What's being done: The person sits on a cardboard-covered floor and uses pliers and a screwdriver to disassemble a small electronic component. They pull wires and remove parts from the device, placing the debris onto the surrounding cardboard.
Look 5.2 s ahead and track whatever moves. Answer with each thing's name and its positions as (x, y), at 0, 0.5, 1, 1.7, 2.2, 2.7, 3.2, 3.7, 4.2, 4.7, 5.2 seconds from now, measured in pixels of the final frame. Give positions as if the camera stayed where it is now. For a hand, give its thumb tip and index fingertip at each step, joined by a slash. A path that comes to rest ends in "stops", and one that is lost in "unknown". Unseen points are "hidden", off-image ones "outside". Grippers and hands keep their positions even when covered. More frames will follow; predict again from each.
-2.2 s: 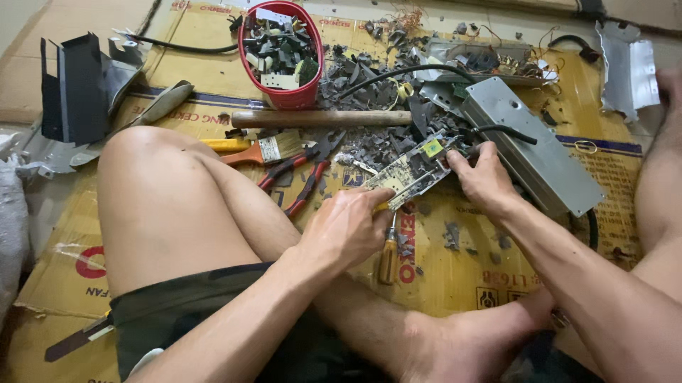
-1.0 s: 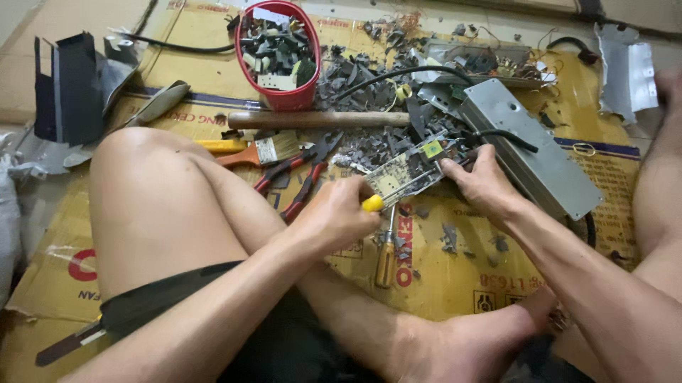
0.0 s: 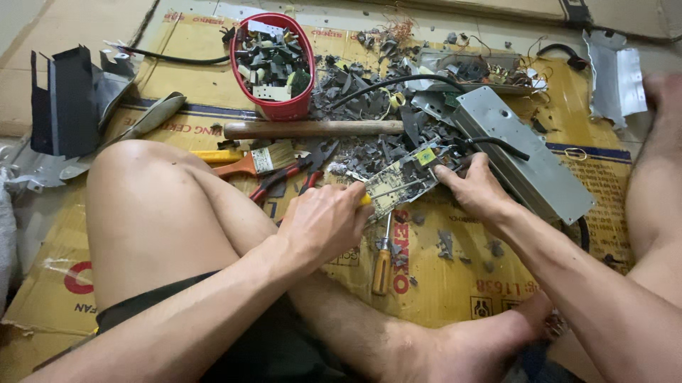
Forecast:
large yellow and red screwdriver: (365, 199) (364, 198) (364, 198) (364, 200) (365, 200) (364, 200) (364, 200) (364, 200) (365, 200) (365, 207) (360, 217)
left hand: (365, 204)/(356, 206) (366, 200)/(355, 206) (367, 201)/(355, 209) (366, 203)/(356, 211) (366, 204)/(354, 211) (368, 202)/(356, 211) (367, 201)/(355, 209) (367, 202)/(356, 209) (368, 203)/(356, 210) (368, 204)/(362, 217) (368, 219)/(360, 221)
right hand: (436, 171)/(465, 167) (436, 172)/(464, 169) (435, 171)/(466, 169) (436, 171)/(466, 168) (435, 170)/(465, 168) (436, 169)/(465, 166) (435, 171)/(465, 170) (436, 168)/(465, 168) (436, 169)/(465, 170) (438, 170)/(464, 169) (442, 196)/(472, 197)

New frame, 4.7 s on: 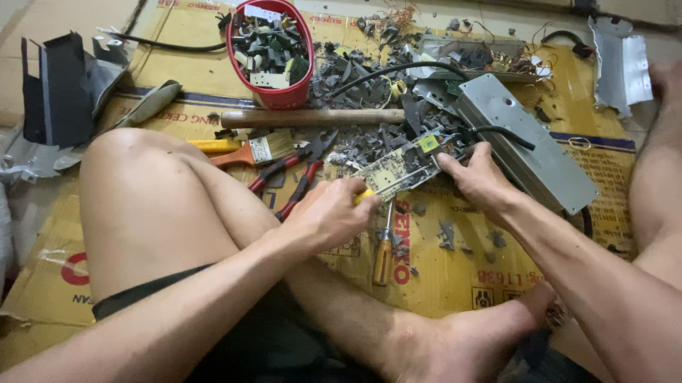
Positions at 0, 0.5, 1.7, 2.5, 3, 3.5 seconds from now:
small circuit board with green-labelled transformer and black lead: (405, 168) (412, 179) (416, 183) (412, 164) (403, 201) (410, 224)
large yellow and red screwdriver: (367, 195) (363, 204) (339, 161) (333, 165) stops
small amber-handled screwdriver: (384, 253) (384, 253) (384, 253) (384, 236) (385, 222) hidden
left hand: (370, 193)/(363, 206) (370, 208)/(361, 210) (321, 187)/(326, 161) (394, 228)/(353, 239) (371, 231)/(351, 243) (398, 228)/(405, 230)
right hand: (441, 158)/(467, 158) (444, 185)/(475, 186) (442, 227)/(473, 197) (424, 233)/(452, 181) (440, 243)/(448, 199) (414, 245)/(429, 205)

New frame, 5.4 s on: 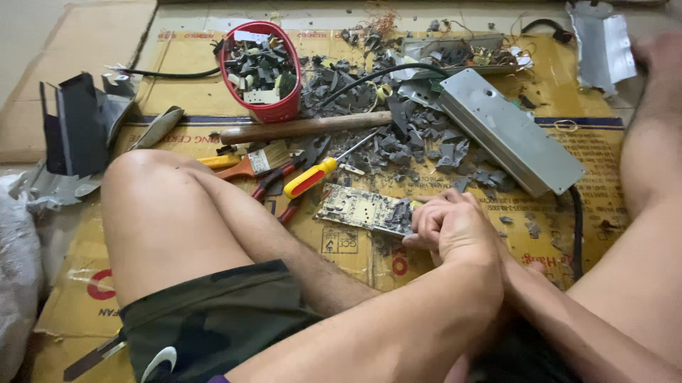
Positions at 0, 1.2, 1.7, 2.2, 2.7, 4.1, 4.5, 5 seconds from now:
small circuit board with green-labelled transformer and black lead: (384, 213) (403, 219) (382, 210) (381, 206) (375, 201) (401, 219) (341, 207) (375, 204)
left hand: (471, 229)/(433, 214) (385, 228)/(390, 241) (397, 256)/(398, 233) (388, 234)/(395, 232) (389, 237)/(391, 233) (376, 210)/(365, 208) (406, 220)/(399, 229) (391, 229)/(389, 234)
right hand: (413, 248)/(425, 236) (405, 239)/(417, 203) (413, 237)/(421, 200) (400, 218)/(413, 189) (398, 201)/(405, 199) (410, 242)/(411, 198) (414, 242)/(417, 205) (409, 236)/(415, 196)

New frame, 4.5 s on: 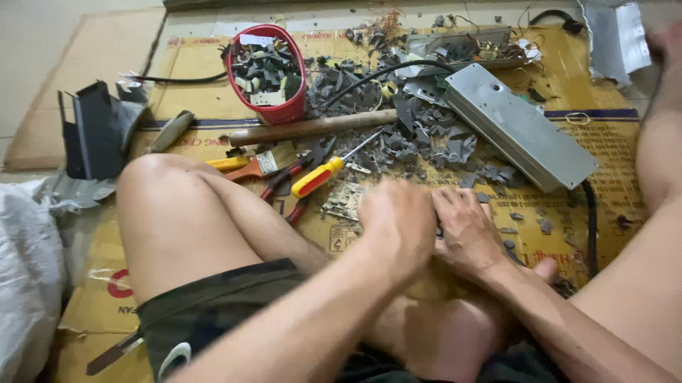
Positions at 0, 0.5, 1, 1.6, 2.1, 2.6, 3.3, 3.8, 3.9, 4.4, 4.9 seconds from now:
small circuit board with green-labelled transformer and black lead: (350, 202) (383, 199) (373, 192) (401, 215) (384, 207) (392, 213) (391, 214) (396, 216) (394, 214) (399, 217) (403, 217)
left hand: (414, 213)/(406, 223) (399, 223)/(397, 228) (407, 237)/(401, 232) (375, 201)/(374, 204) (387, 229)/(385, 232) (364, 217)/(371, 221) (371, 219)/(381, 218) (375, 220)/(382, 224) (370, 218)/(378, 225) (375, 208)/(381, 214) (373, 214)/(375, 222)
right hand: (423, 237)/(425, 200) (417, 230)/(423, 190) (422, 226)/(423, 192) (407, 239)/(417, 195) stops

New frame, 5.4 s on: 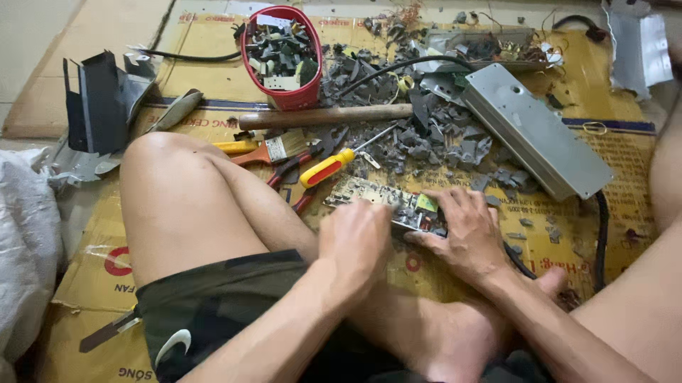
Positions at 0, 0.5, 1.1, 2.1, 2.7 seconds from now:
small circuit board with green-labelled transformer and black lead: (392, 203) (391, 203) (396, 207) (347, 206) (426, 216)
left hand: (375, 225)/(380, 225) (379, 216)/(380, 211) (377, 216)/(383, 214) (409, 205)/(409, 213) (410, 198)/(398, 197)
right hand: (413, 234)/(426, 191) (411, 236)/(427, 193) (414, 234)/(423, 192) (429, 245)/(427, 199) (419, 237)/(434, 197)

